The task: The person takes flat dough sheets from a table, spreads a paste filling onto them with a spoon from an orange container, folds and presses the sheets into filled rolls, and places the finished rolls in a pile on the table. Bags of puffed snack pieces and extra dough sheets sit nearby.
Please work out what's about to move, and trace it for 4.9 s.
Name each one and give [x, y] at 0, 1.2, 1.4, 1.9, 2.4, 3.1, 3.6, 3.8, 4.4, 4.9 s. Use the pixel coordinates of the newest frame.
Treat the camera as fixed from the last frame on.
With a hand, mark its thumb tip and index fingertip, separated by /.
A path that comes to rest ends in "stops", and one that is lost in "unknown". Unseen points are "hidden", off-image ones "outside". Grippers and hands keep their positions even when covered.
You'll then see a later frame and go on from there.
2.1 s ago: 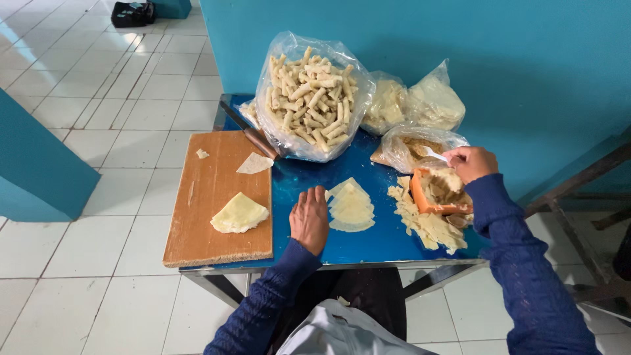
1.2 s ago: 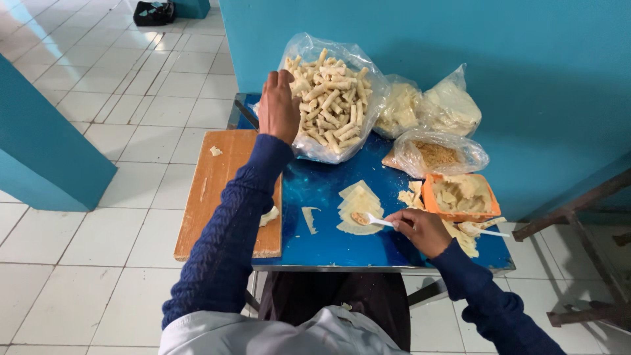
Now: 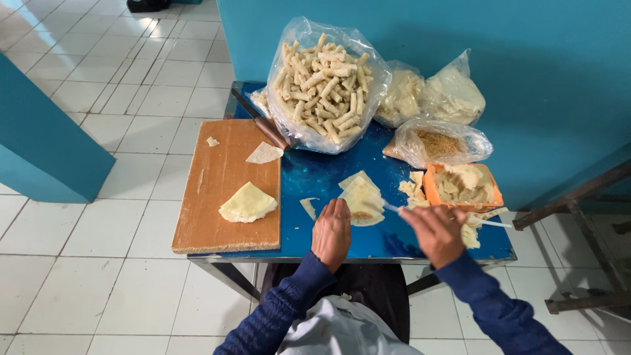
white plastic spoon: [387, 205] [444, 151] stops
left hand: [346, 213]/[344, 211] [360, 227]/[357, 209] [360, 228]/[356, 210] [360, 229]/[357, 212] [354, 214]/[354, 213] [357, 217]/[359, 209] [357, 207]/[356, 204] [357, 208]/[356, 204] [348, 214]/[355, 202] [356, 204]/[353, 200]
right hand: [411, 217]/[401, 208] [385, 217]/[390, 215] [385, 215]/[390, 214] [378, 224]/[374, 216] [372, 209]/[372, 205] [370, 213]/[366, 207] [364, 211]/[369, 208] [367, 208]/[366, 204] [362, 208]/[366, 205] [368, 206]/[368, 200]

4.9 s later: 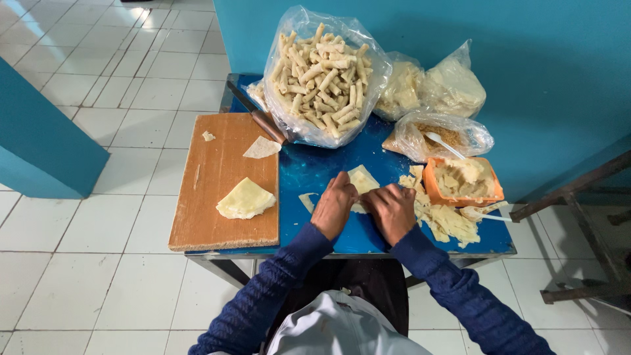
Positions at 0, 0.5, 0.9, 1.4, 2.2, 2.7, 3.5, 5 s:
white plastic spoon: [445, 144] [445, 144] [445, 144] [446, 142] [447, 138] [447, 142] [377, 201] [442, 143]
wedge-shaped dough sheet: [359, 201] [364, 183] [366, 179] hidden hidden hidden hidden hidden
left hand: [355, 198]/[352, 194] [359, 225]/[359, 202] [367, 230]/[367, 205] [369, 230]/[371, 208] [349, 205]/[337, 196] [339, 200]/[336, 193] [342, 206]/[338, 189] [349, 204]/[348, 185]
right hand: [366, 200]/[367, 194] [378, 189]/[356, 173] [362, 188]/[352, 163] [384, 58]/[380, 40] [456, 135]/[453, 139] [454, 140]/[451, 137] [398, 210]/[395, 205] [382, 206]/[388, 204]

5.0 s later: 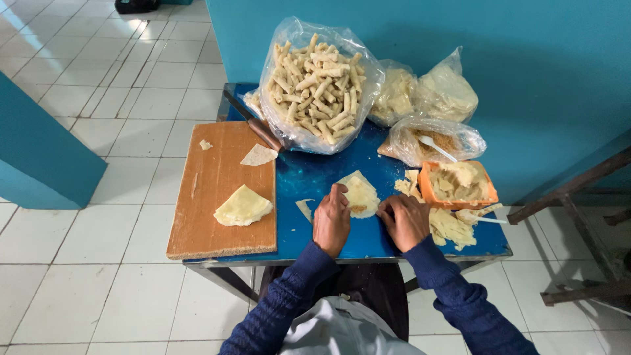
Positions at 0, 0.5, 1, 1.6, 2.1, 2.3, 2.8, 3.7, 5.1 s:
wedge-shaped dough sheet: [361, 205] [361, 208] [362, 204] [357, 207] [357, 203] [357, 202] [361, 197] [368, 171] hidden
left hand: [346, 209]/[345, 190] [354, 209]/[352, 190] [353, 211]/[356, 205] [357, 209]/[355, 202] [357, 201]/[355, 197] [355, 195]/[355, 195] [347, 217]/[352, 205] [367, 232]/[367, 206] [272, 143]/[272, 142]
right hand: [380, 210]/[385, 209] [375, 216]/[371, 208] [368, 200]/[371, 196] [361, 208]/[362, 201] [356, 203]/[360, 198] [358, 203]/[361, 196] [372, 208]/[359, 197] [367, 168]/[367, 138] [435, 149]/[442, 147]

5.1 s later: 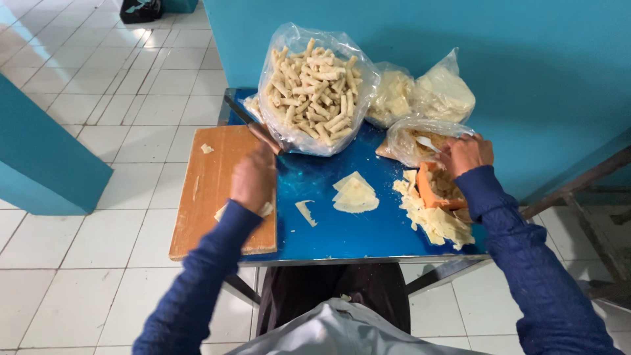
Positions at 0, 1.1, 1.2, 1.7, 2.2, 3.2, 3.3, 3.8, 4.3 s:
white plastic spoon: [432, 146] [437, 150] [441, 148] [444, 146] [399, 180] [374, 203] [373, 204] [402, 177] [433, 149]
left hand: [273, 146]/[272, 145] [343, 213]/[337, 210] [352, 209]/[345, 206] [350, 210]/[341, 191] [343, 208]/[332, 200] [343, 206]/[339, 197] [344, 207]/[339, 197] [346, 209]/[339, 195] [343, 206]/[337, 191]
right hand: [434, 149]/[441, 147] [446, 144]/[442, 148] [450, 143]/[447, 145] [456, 143]/[451, 145] [418, 182]/[412, 177] [398, 206]/[386, 202] [397, 206]/[385, 202] [422, 145]/[418, 142] [378, 205]/[381, 201]

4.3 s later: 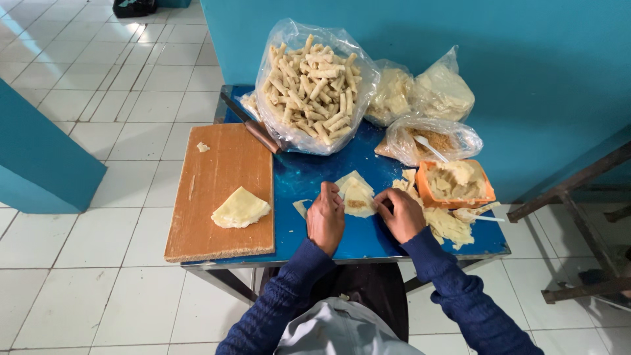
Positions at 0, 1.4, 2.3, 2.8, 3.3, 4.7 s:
wedge-shaped dough sheet: [358, 199] [357, 203] [355, 223] [354, 224] [361, 224] [375, 240]
left hand: [341, 204]/[335, 190] [353, 202]/[355, 198] [351, 228]/[350, 226] [348, 220]/[349, 218] [338, 222]/[342, 213] [372, 246]/[375, 236]
right hand: [376, 204]/[379, 200] [362, 205]/[362, 198] [364, 230]/[361, 228] [361, 230]/[362, 223] [379, 241]/[375, 234] [384, 242]/[384, 236]

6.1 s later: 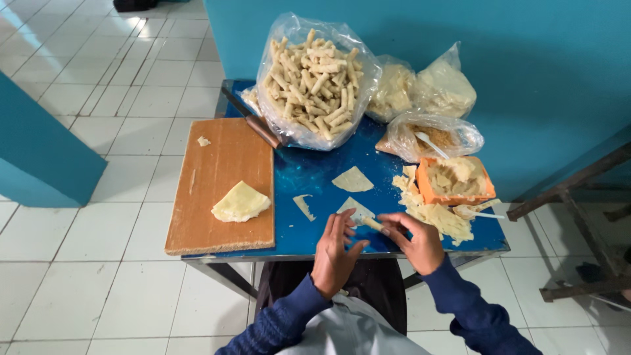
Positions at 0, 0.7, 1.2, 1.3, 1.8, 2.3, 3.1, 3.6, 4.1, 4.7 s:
white plastic spoon: [432, 144] [429, 141] [428, 140] [427, 141] [430, 140] [437, 156] [365, 237] [372, 237] [431, 137] [435, 150]
wedge-shaped dough sheet: [352, 180] [352, 180] [352, 180] [352, 180] [358, 180] [377, 189] [350, 235] [354, 236] stops
left hand: [364, 244]/[355, 212] [337, 186]/[327, 170] [340, 168]/[337, 162] [344, 173]/[335, 163] [349, 167]/[344, 163] [376, 183]/[368, 176] [332, 236]/[327, 222] [341, 235]/[336, 223] [348, 249]/[343, 229] [347, 254]/[347, 234]
right hand: [384, 230]/[382, 218] [365, 103]/[356, 85] [426, 145]/[436, 141] [427, 141]/[432, 138] [432, 132]/[427, 135] [449, 165]/[443, 157] [384, 245]/[383, 240] [400, 252]/[391, 239] [433, 141]/[434, 136] [375, 239]/[378, 238]

